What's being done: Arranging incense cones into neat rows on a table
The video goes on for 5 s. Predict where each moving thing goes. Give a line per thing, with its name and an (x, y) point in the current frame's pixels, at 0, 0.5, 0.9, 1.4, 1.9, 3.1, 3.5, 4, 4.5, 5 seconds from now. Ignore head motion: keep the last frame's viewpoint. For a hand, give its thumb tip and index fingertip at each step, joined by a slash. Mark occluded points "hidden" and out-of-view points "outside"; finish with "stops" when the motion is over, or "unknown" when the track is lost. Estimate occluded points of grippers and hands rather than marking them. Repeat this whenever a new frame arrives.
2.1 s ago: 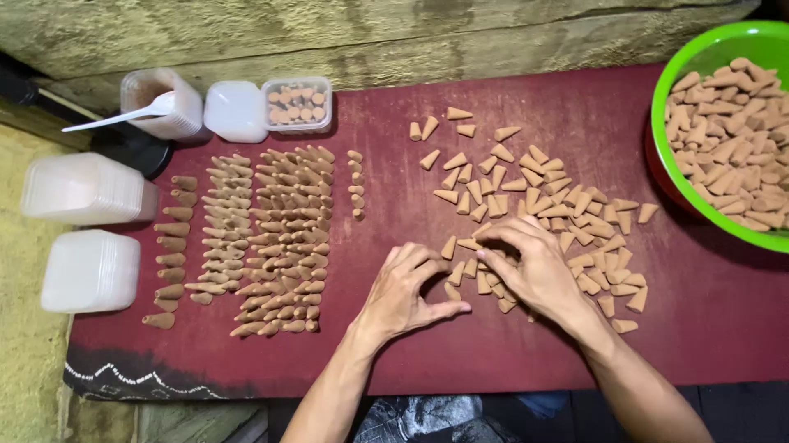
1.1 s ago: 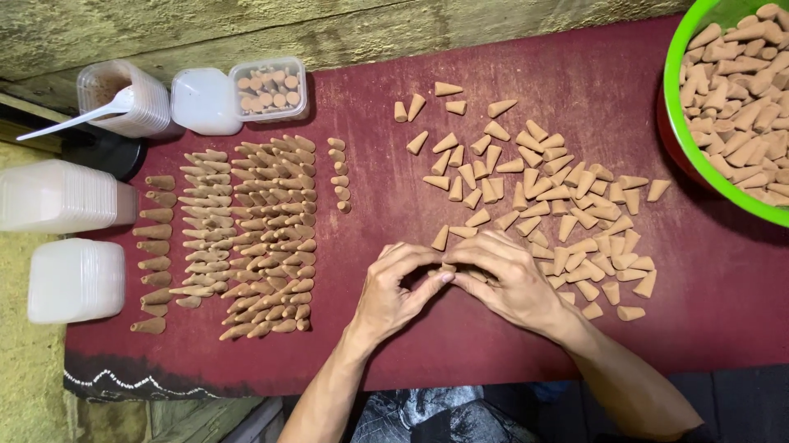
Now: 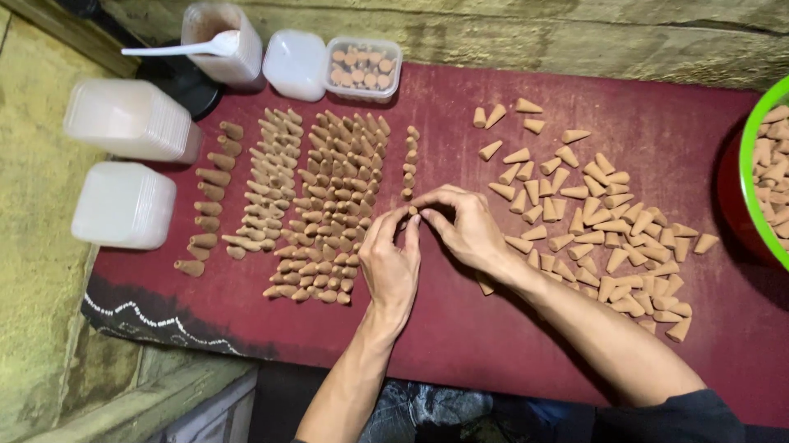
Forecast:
tan incense cone: hidden hidden hidden (527, 289) (523, 300) (407, 225) stops
left hand: (413, 217)/(410, 209) (407, 213)/(402, 204) (411, 213)/(400, 199) (511, 279)/(504, 266) (513, 297)/(498, 275) (410, 255)/(400, 225) (414, 256)/(400, 223) (443, 271)/(437, 247) (510, 297)/(496, 272) (509, 300)/(498, 270)
right hand: (426, 214)/(411, 204) (419, 215)/(407, 202) (440, 219)/(433, 204) (538, 285)/(542, 269) (526, 306)/(533, 286) (408, 233)/(406, 222) (408, 231)/(406, 222) (476, 257)/(475, 244) (525, 294)/(525, 277) (538, 284)/(535, 278)

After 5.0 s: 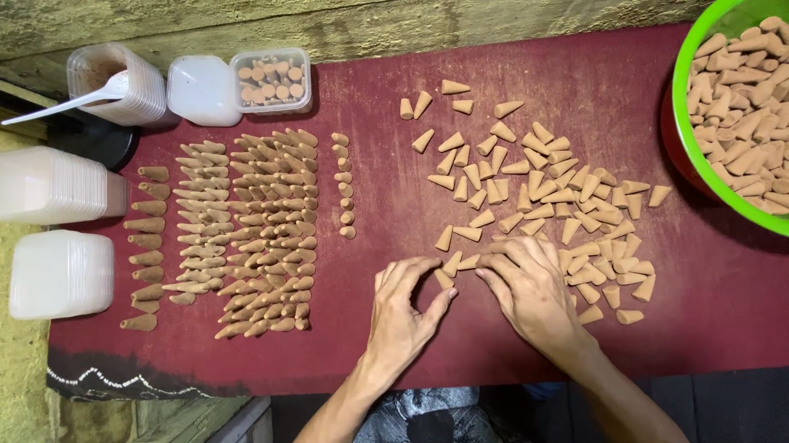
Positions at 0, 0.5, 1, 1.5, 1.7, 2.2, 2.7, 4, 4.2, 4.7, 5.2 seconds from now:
tan incense cone: hidden hidden hidden (512, 282) (512, 284) (489, 298) (367, 263) (346, 248) stops
left hand: (453, 291)/(438, 263) (455, 293)/(439, 267) (482, 300)/(469, 274) (518, 290)/(516, 274) (512, 289)/(516, 275) (498, 309)/(490, 293) (355, 278)/(354, 266) (353, 281)/(335, 263) (393, 272)/(381, 255) (440, 132)/(428, 110) (419, 123)/(406, 102)
right hand: (480, 269)/(477, 263) (456, 285)/(457, 254) (519, 300)/(527, 269) (516, 297)/(528, 273) (514, 298)/(528, 275) (498, 306)/(498, 291) (370, 288)/(364, 262) (369, 279)/(365, 250) (410, 272)/(408, 239) (470, 143)/(466, 117) (451, 110)/(447, 89)

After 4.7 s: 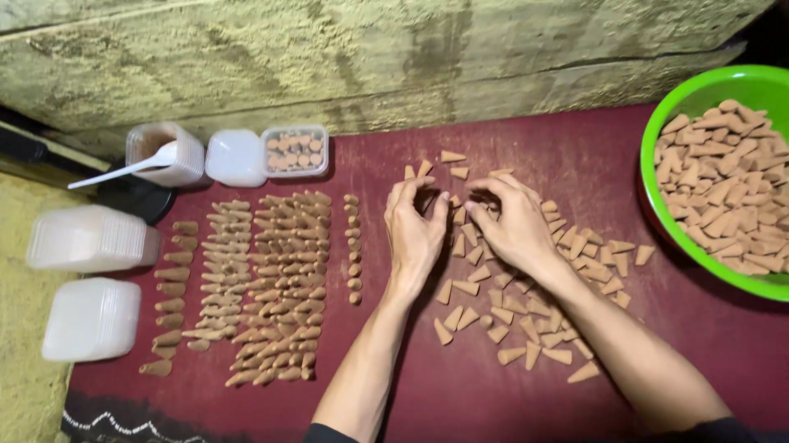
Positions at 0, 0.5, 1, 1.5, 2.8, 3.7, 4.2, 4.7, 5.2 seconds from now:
tan incense cone: hidden hidden hidden hidden (377, 325) (359, 315) stops
left hand: (444, 199)/(433, 180) (426, 189)/(414, 171) (447, 193)/(444, 178) (507, 219)/(499, 197) (361, 358)/(358, 338) (349, 341)/(338, 320) (352, 342)/(342, 320) (360, 347)/(335, 325) (485, 374)/(478, 357)
right hand: (471, 208)/(466, 186) (454, 177)/(451, 159) (465, 216)/(462, 215) (541, 212)/(544, 200) (371, 344)/(370, 332) (354, 324)/(350, 319) (356, 325)/(352, 319) (368, 329)/(367, 312) (541, 347)/(547, 340)

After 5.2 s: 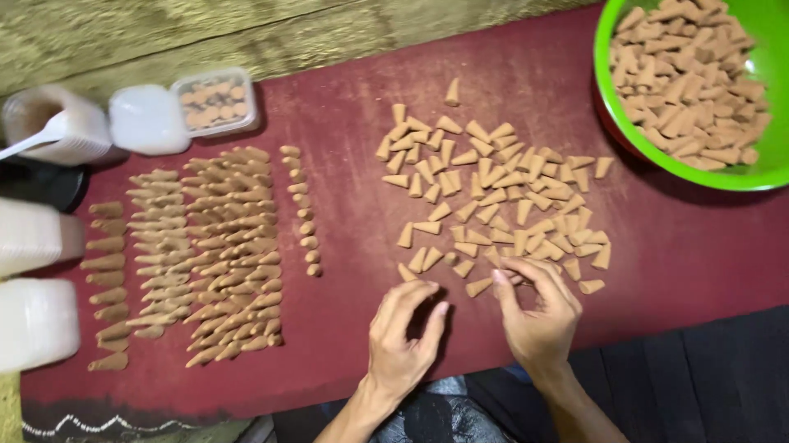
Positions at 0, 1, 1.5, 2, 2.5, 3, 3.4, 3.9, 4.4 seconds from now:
tan incense cone: hidden hidden (446, 288) (329, 298) (313, 286) stops
left hand: (443, 304)/(435, 288) (481, 242)/(483, 234) (448, 294)/(442, 280) (309, 314)/(306, 305) (300, 315)/(291, 293) (306, 313)/(295, 291) (310, 315)/(285, 297) (422, 308)/(418, 304) (503, 287)/(499, 277)
right hand: (499, 269)/(504, 261) (509, 249)/(510, 241) (454, 294)/(453, 283) (333, 322)/(323, 300) (316, 311)/(306, 288) (316, 307)/(305, 287) (324, 311)/(316, 286) (435, 304)/(431, 296) (536, 281)/(538, 275)

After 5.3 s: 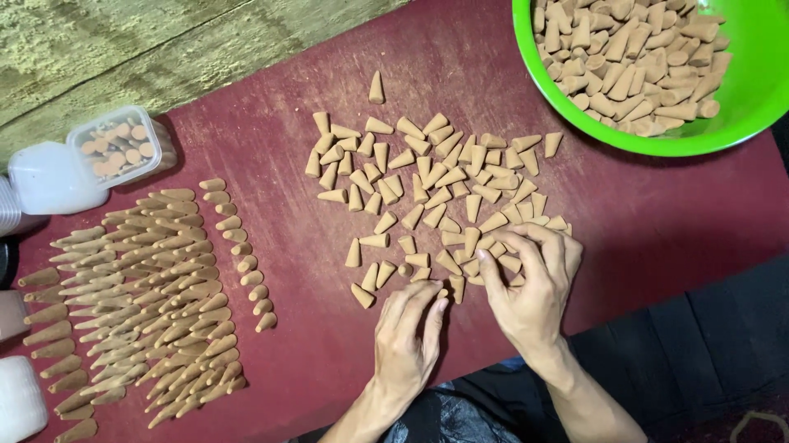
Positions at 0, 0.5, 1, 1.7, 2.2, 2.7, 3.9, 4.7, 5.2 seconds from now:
tan incense cone: hidden (454, 286) (342, 337) (269, 335) stops
tan incense cone: hidden hidden hidden hidden hidden hidden hidden (366, 323) (278, 352)
left hand: (443, 301)/(439, 287) (436, 311)/(428, 295) (308, 366)/(304, 359) (252, 374)/(239, 353) (256, 371)/(241, 350) (284, 367)/(271, 362) (414, 284)/(403, 260) (338, 347)/(331, 333) (238, 387)/(239, 375)
right hand: (483, 248)/(495, 235) (449, 292)/(461, 286) (330, 354)/(331, 341) (250, 361)/(240, 352) (250, 360)/(242, 347) (323, 334)/(322, 331) (421, 276)/(414, 260) (364, 334)/(358, 323) (263, 385)/(254, 366)

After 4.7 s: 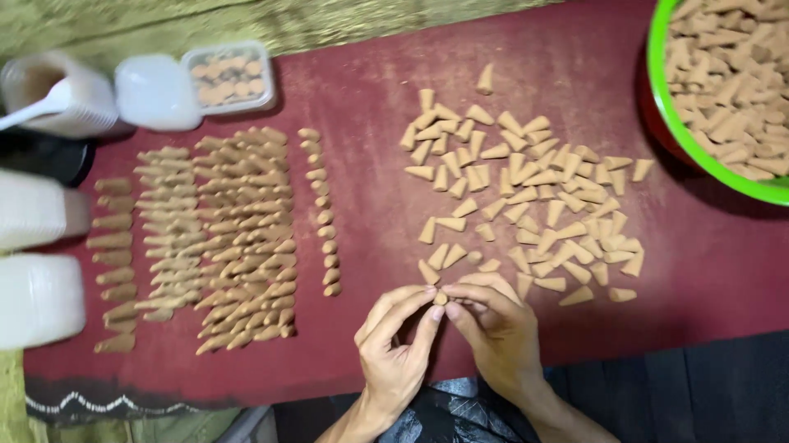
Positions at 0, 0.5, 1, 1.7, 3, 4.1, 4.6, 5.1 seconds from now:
tan incense cone: (440, 297) (340, 308) (335, 303) stops
tan incense cone: hidden hidden hidden hidden (483, 275) (298, 329) (306, 324) (329, 319)
left hand: (439, 306)/(435, 292) (313, 328)/(314, 317) (311, 318)/(307, 312) (437, 308)/(425, 297) (482, 293)/(479, 267) (315, 334)/(310, 329) (319, 333)/(308, 330) (466, 293)/(454, 275)
right hand: (448, 304)/(445, 292) (335, 332)/(329, 313) (333, 326)/(327, 308) (473, 298)/(476, 291) (483, 283)/(490, 272) (335, 332)/(328, 320) (336, 332)/(332, 322) (507, 276)/(510, 272)

